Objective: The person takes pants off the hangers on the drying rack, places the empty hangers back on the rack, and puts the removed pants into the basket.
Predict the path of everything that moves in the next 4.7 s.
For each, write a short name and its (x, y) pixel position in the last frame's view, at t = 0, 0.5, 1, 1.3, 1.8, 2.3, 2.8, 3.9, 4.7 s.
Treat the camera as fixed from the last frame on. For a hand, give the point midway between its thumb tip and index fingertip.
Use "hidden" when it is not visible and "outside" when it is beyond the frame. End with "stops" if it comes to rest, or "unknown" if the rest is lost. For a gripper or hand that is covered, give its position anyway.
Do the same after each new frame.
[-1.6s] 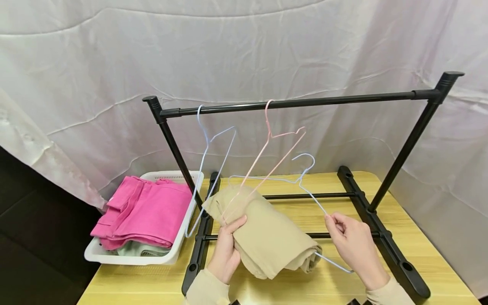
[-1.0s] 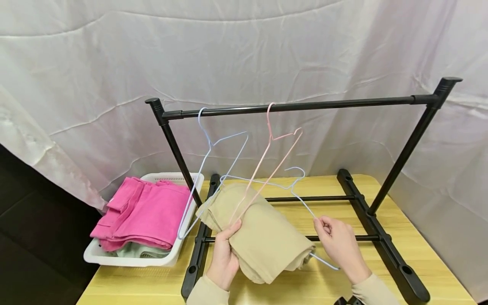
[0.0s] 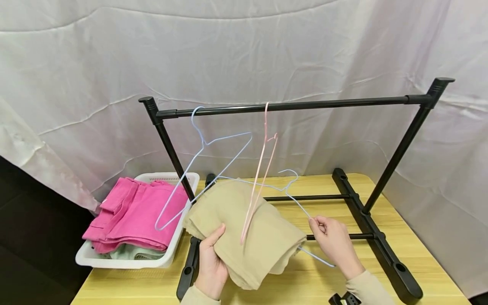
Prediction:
khaki pants: (244, 235) (240, 234) (237, 229) (226, 240) (222, 245) (217, 252) (210, 255) (183, 248) (160, 240)
light blue wire hanger: (292, 202) (291, 202) (298, 202) (296, 210) (301, 209) (302, 208) stops
left hand: (224, 221) (222, 223) (220, 224) (217, 221) (211, 224) (207, 232) (197, 237) (178, 226) (157, 217)
right hand: (315, 227) (313, 226) (316, 224) (320, 224) (324, 224) stops

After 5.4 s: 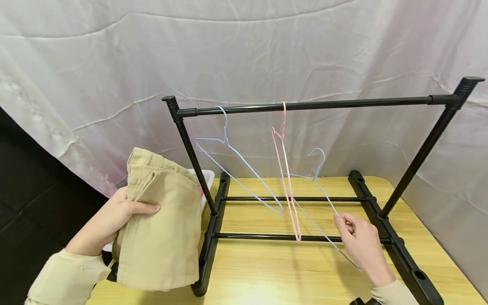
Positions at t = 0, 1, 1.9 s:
khaki pants: (162, 222) (143, 198) (156, 185)
left hand: (163, 203) (140, 176) (151, 153)

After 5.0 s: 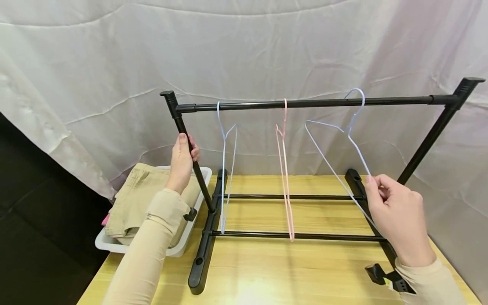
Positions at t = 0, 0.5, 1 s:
light blue wire hanger: (348, 157) (339, 161) (337, 163)

